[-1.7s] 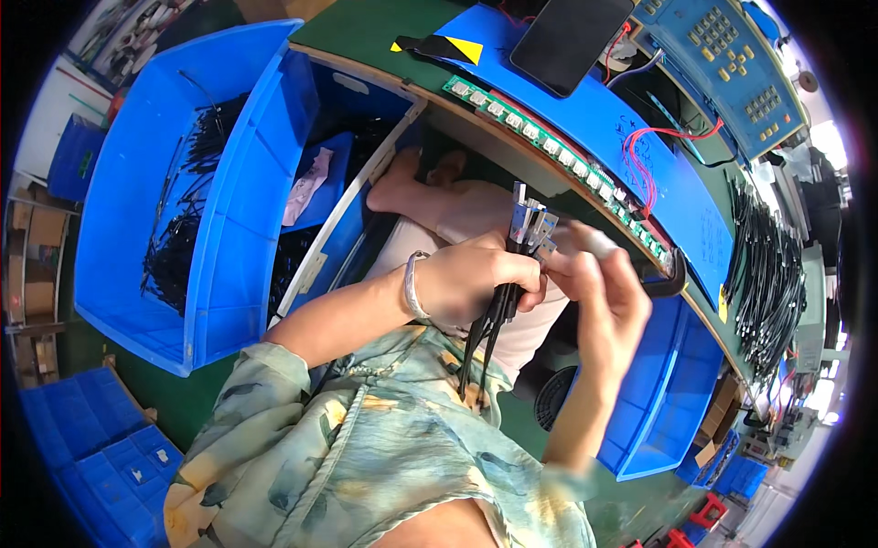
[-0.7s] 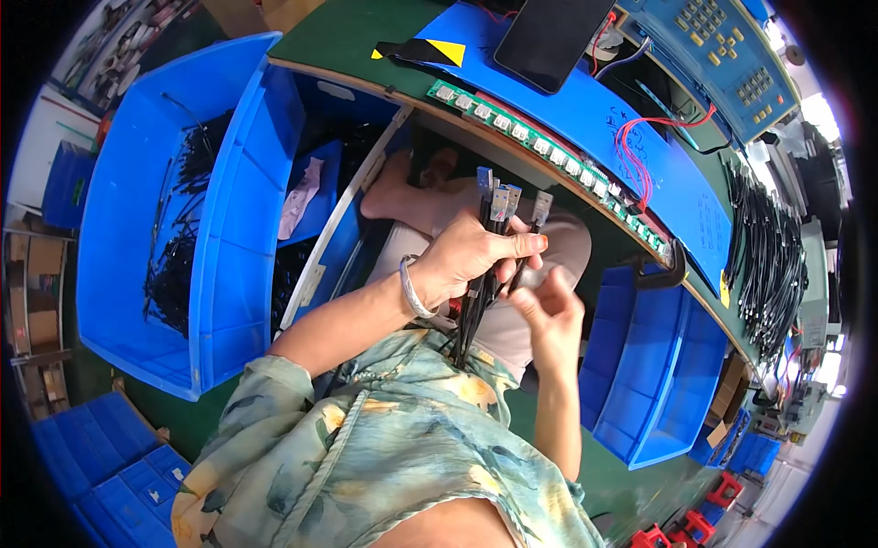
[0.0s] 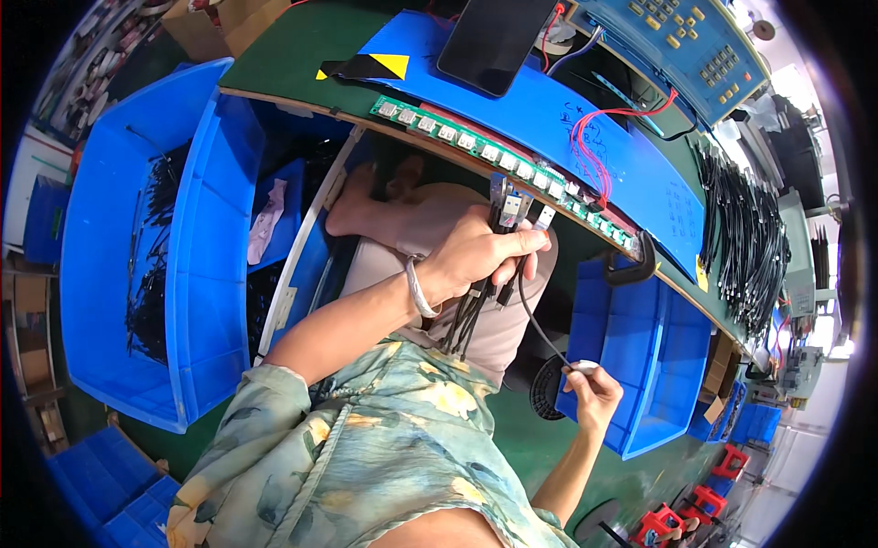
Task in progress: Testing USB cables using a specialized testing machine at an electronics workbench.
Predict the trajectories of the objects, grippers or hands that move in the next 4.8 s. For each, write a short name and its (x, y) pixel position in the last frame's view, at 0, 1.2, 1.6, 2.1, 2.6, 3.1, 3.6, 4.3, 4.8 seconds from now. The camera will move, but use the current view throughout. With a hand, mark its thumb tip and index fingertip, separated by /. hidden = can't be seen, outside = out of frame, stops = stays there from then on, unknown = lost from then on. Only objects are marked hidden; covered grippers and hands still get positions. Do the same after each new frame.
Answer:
bundle of black USB cables: (490, 260) (501, 254) (501, 252) (502, 250) (504, 256) (482, 263) (496, 281) (471, 282) (464, 261)
small bunch of black USB cables: (527, 310) (522, 326) (523, 327) (532, 329) (537, 326) (526, 328) (531, 328) (528, 337) (561, 350)
left hand: (542, 237)/(538, 252) (552, 211)/(555, 226) (553, 212)/(552, 227) (553, 212)/(554, 226) (556, 211)/(555, 224) (537, 235)/(536, 240) (540, 292)/(543, 277) (517, 251)/(527, 250) (498, 214)/(510, 217)
right hand: (574, 370)/(574, 369) (580, 238)/(565, 239) (589, 233)/(572, 237) (595, 230)/(583, 234) (594, 229)/(585, 229) (533, 315)/(533, 330) (551, 260)/(556, 251) (592, 267)/(603, 261) (588, 308)/(568, 335)

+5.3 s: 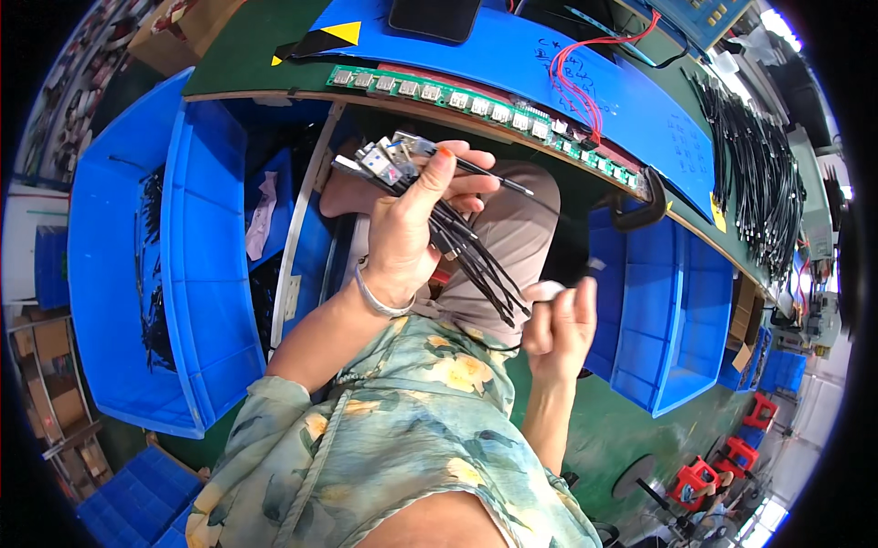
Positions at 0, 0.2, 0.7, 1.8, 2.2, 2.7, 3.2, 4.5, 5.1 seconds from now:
bundle of black USB cables: (442, 226) (441, 232) (435, 268) (480, 215) (476, 212) (486, 202) (486, 203) (447, 205) (484, 219)
small bunch of black USB cables: (532, 340) (527, 339) (566, 327) (551, 268) (546, 260) (550, 243) (550, 241) (610, 305) (544, 298)
left hand: (439, 152)/(463, 148) (429, 159)/(454, 153) (474, 240)/(481, 251) (533, 174)/(531, 194) (535, 169)/(535, 190) (536, 161)/(538, 180) (537, 161)/(538, 180) (493, 183)/(499, 151) (531, 180)/(543, 196)
right hand: (566, 295)/(561, 279) (560, 314)/(550, 327) (625, 288)/(611, 270) (585, 217)/(569, 235) (584, 208)/(572, 232) (586, 188)/(570, 205) (585, 181)/(576, 192) (615, 224)/(613, 220) (574, 268)/(563, 284)

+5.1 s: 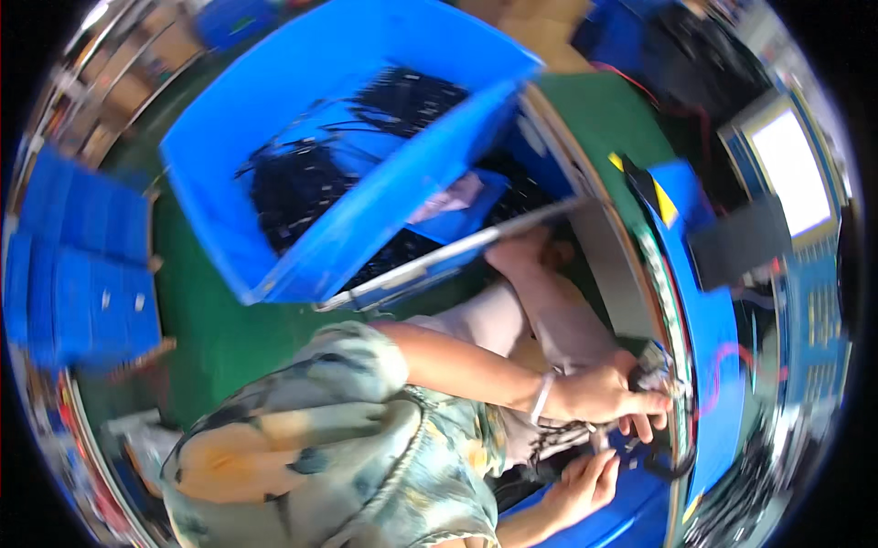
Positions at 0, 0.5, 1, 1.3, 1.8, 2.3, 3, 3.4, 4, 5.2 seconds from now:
bundle of black USB cables: (620, 395) (548, 362) (595, 380) (610, 380) (623, 380) (623, 379) (623, 381) (617, 382) (598, 402) (577, 384)
small bunch of black USB cables: (583, 459) (607, 465) (605, 447) (603, 441) (608, 435) (609, 436) (610, 435) (599, 439) (621, 448) (593, 480)
left hand: (666, 401)/(657, 411) (582, 366)/(578, 377) (637, 387)/(627, 396) (655, 383)/(646, 390) (667, 378)/(659, 385) (665, 377)/(657, 385) (668, 377)/(659, 385) (659, 384)/(651, 391) (617, 430)/(624, 419) (608, 384)/(606, 393)
right hand: (616, 457)/(601, 461) (653, 481)/(642, 476) (659, 424)/(646, 430) (658, 421)/(646, 423) (659, 412)/(645, 418) (661, 413)/(647, 419) (667, 410)/(656, 416) (652, 419)/(639, 427) (625, 418)/(630, 422) (638, 479)/(632, 472)

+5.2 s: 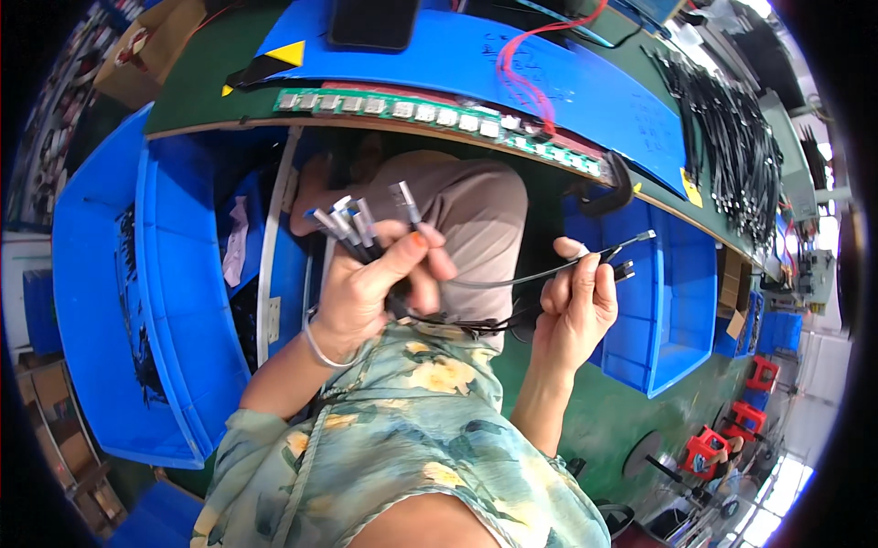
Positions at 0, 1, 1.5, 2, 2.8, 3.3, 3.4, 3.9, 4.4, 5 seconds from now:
bundle of black USB cables: (381, 271) (436, 218) (440, 209) (443, 206) (426, 238) (446, 265) (430, 256) (422, 245) (400, 276) (391, 257)
small bunch of black USB cables: (542, 308) (520, 264) (515, 258) (514, 248) (568, 313) (518, 271) (526, 274) (516, 273) (529, 317) (528, 276)
left hand: (409, 238)/(432, 240) (483, 174)/(488, 194) (487, 160)/(492, 179) (489, 160)/(494, 178) (478, 214)/(496, 209) (498, 261)/(492, 274) (474, 231)/(486, 238) (477, 217)/(478, 235) (438, 245)/(446, 267) (435, 230)/(435, 247)
right hand: (593, 259)/(575, 261) (555, 200)/(549, 217) (540, 185)/(533, 206) (545, 173)/(533, 189) (590, 259)/(585, 274) (509, 220)/(507, 209) (523, 217)/(522, 208) (526, 209)/(519, 213) (563, 277)/(539, 277) (570, 216)/(558, 243)

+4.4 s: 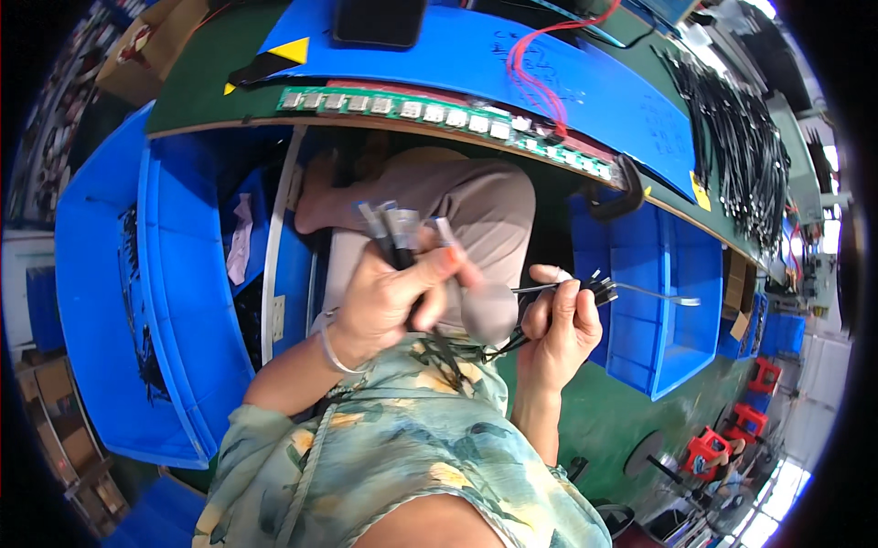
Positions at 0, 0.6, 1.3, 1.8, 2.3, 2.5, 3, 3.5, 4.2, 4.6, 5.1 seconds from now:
bundle of black USB cables: (409, 281) (400, 260) (448, 230) (451, 218) (455, 214) (459, 206) (456, 203) (456, 204) (179, 442) (232, 523) (220, 520)
small bunch of black USB cables: (538, 322) (538, 281) (532, 264) (523, 258) (521, 256) (519, 254) (514, 242) (511, 239) (553, 299) (546, 301) (541, 303)
left hand: (448, 250)/(455, 272) (445, 232)/(444, 249) (495, 191)/(500, 205) (498, 175)/(502, 192) (496, 167)/(500, 181) (498, 159)/(501, 172) (497, 158)/(499, 170) (496, 155)/(500, 177) outside/(236, 533) outside outside
right hand: (573, 282)/(548, 281) (581, 221)/(569, 247) (580, 199)/(563, 217) (567, 188)/(547, 199) (563, 187)/(549, 202) (561, 184)/(548, 200) (555, 176)/(542, 189) (556, 167)/(544, 184) (587, 262)/(576, 286) (585, 262)/(573, 286) (579, 265)/(566, 286)

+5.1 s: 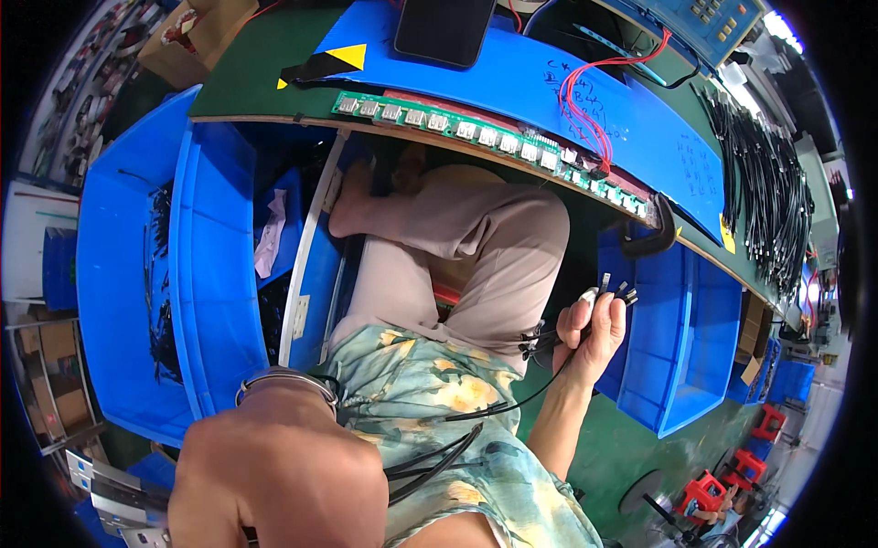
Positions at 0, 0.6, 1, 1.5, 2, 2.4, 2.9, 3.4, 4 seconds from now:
bundle of black USB cables: (247, 510) (166, 436) (473, 265) (495, 284) (409, 261) (477, 277) (491, 276) (504, 267) (447, 291)
small bunch of black USB cables: (569, 332) (555, 324) (549, 287) (512, 219) (495, 228) (548, 289) (564, 294) (591, 284) (566, 346)
left hand: outside (195, 542)/(209, 534) (522, 259)/(516, 266) (539, 301)/(528, 295) (440, 209)/(450, 222) (521, 275)/(513, 287) (531, 276)/(522, 294) (529, 259)/(527, 272) (484, 273)/(498, 305)
right hand: (610, 298)/(595, 317) (581, 299)/(570, 307) (535, 231)/(534, 234) (494, 211)/(491, 187) (470, 202)/(477, 164) (537, 247)/(541, 228) (544, 251)/(548, 250) (595, 238)/(572, 252) (585, 308)/(569, 312)

